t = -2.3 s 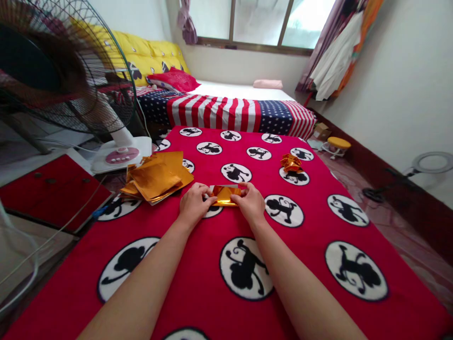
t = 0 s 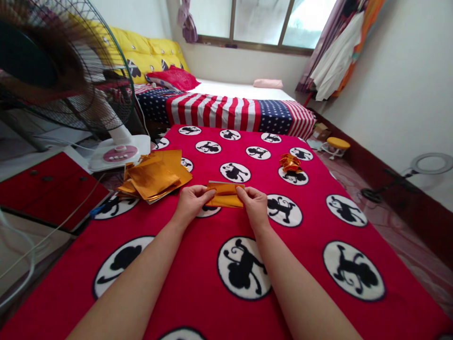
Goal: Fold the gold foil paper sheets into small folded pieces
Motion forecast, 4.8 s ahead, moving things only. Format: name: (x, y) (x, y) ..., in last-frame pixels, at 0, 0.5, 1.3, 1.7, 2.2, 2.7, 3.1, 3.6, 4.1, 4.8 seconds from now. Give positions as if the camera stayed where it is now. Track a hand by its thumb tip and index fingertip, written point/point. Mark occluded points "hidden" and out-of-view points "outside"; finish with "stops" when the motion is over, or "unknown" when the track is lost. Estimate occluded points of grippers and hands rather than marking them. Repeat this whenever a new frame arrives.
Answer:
left hand: (219, 191)/(215, 195) (218, 191)/(214, 196) (218, 191)/(214, 197) (218, 191)/(215, 197) (219, 192)/(215, 196) (217, 191)/(214, 195) (218, 192)/(215, 195) (214, 197)/(209, 202) (212, 199)/(205, 193) (219, 207)/(217, 204)
right hand: (239, 187)/(241, 199) (238, 188)/(243, 201) (238, 188)/(241, 199) (239, 187)/(242, 200) (238, 188)/(242, 200) (240, 188)/(237, 192) (240, 188)/(239, 193) (236, 194)/(236, 201) (235, 198)/(238, 198) (222, 205)/(232, 201)

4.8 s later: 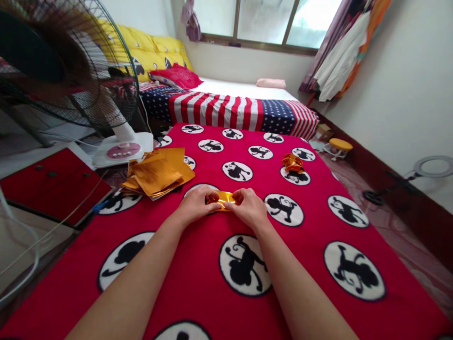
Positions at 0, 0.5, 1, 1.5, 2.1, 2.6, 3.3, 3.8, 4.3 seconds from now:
left hand: (221, 205)/(219, 202) (214, 208)/(218, 201) (214, 208)/(215, 180) (216, 190)/(212, 192) (216, 189)/(212, 194) (216, 189)/(213, 193) (214, 197)/(212, 193) (220, 211)/(223, 205) (221, 215)/(224, 206)
right hand: (224, 203)/(234, 199) (233, 212)/(240, 195) (236, 202)/(240, 198) (235, 192)/(238, 191) (236, 191)/(238, 196) (237, 190)/(238, 196) (238, 197)/(239, 198) (232, 199)/(230, 196) (220, 214)/(223, 213)

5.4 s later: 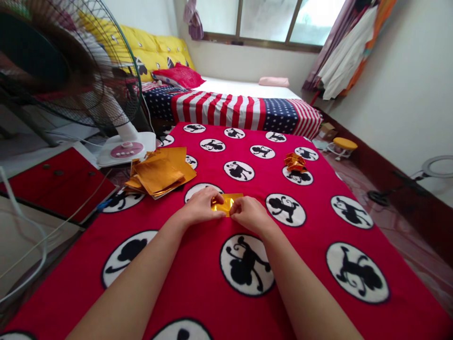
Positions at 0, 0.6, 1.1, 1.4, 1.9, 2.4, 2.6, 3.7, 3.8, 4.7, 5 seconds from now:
left hand: (222, 214)/(222, 204) (209, 213)/(221, 204) (222, 215)/(219, 205) (211, 213)/(218, 207) (210, 213)/(219, 207) (210, 214)/(220, 207) (209, 213)/(219, 207) (215, 195)/(212, 185) (216, 197)/(216, 187) (219, 208)/(220, 196) (218, 195)/(214, 196)
right hand: (234, 217)/(230, 217) (236, 218)/(231, 217) (226, 214)/(233, 214) (237, 218)/(234, 215) (235, 212)/(237, 212) (247, 218)/(247, 219) (244, 215)/(246, 215) (237, 214)/(238, 211) (240, 211)/(238, 207) (235, 208)/(234, 199) (240, 193)/(239, 188)

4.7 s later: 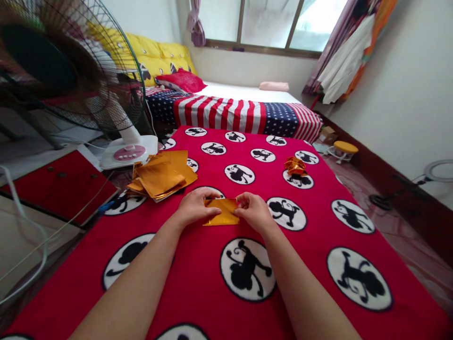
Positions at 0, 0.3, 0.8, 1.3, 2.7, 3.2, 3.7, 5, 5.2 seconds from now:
gold foil paper sheet: (222, 212) (220, 203) (216, 194) (224, 203) (232, 199) (226, 206) (224, 203) (224, 202) (224, 197)
left hand: (220, 211)/(221, 199) (219, 199)/(215, 199) (216, 192)/(208, 187) (214, 191)/(210, 183) (219, 202)/(219, 187) (220, 201)/(221, 196) (220, 200)/(220, 192) (214, 213)/(219, 209) (217, 214)/(219, 210)
right hand: (236, 211)/(235, 203) (241, 197)/(239, 191) (226, 206)/(221, 205) (244, 206)/(235, 201) (248, 199)/(245, 194) (240, 203)/(236, 200) (235, 201)/(227, 201) (239, 216)/(232, 211) (237, 213)/(232, 212)

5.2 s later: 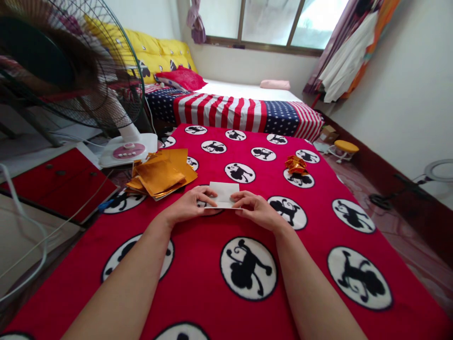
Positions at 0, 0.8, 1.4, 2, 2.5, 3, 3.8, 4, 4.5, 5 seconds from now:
left hand: (217, 212)/(219, 209) (216, 206)/(212, 207) (213, 206)/(210, 206) (211, 202)/(209, 204) (211, 202)/(209, 204) (211, 202)/(209, 203) (224, 206)/(215, 204) (221, 210)/(214, 204) (223, 212)/(213, 203) (214, 213)/(212, 204)
right hand: (237, 212)/(233, 211) (236, 207)/(238, 209) (237, 207)/(238, 208) (240, 208)/(239, 209) (240, 206)/(238, 209) (243, 207)/(241, 209) (230, 203)/(239, 207) (228, 208)/(239, 206) (224, 210)/(238, 205) (239, 213)/(238, 206)

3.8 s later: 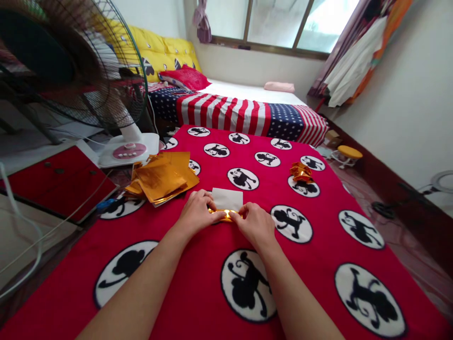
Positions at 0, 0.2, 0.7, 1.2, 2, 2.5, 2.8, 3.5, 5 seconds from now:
left hand: (226, 214)/(216, 212) (222, 219)/(215, 211) (225, 221)/(214, 210) (215, 221)/(214, 211) (224, 221)/(215, 211) (219, 220)/(216, 211) (209, 218)/(215, 211) (203, 214)/(216, 210) (216, 197)/(214, 196)
right hand: (232, 212)/(241, 215) (230, 217)/(241, 214) (226, 219)/(241, 213) (241, 222)/(241, 215) (229, 219)/(240, 213) (237, 221)/(241, 214) (247, 224)/(241, 215) (243, 220)/(241, 215) (240, 206)/(240, 203)

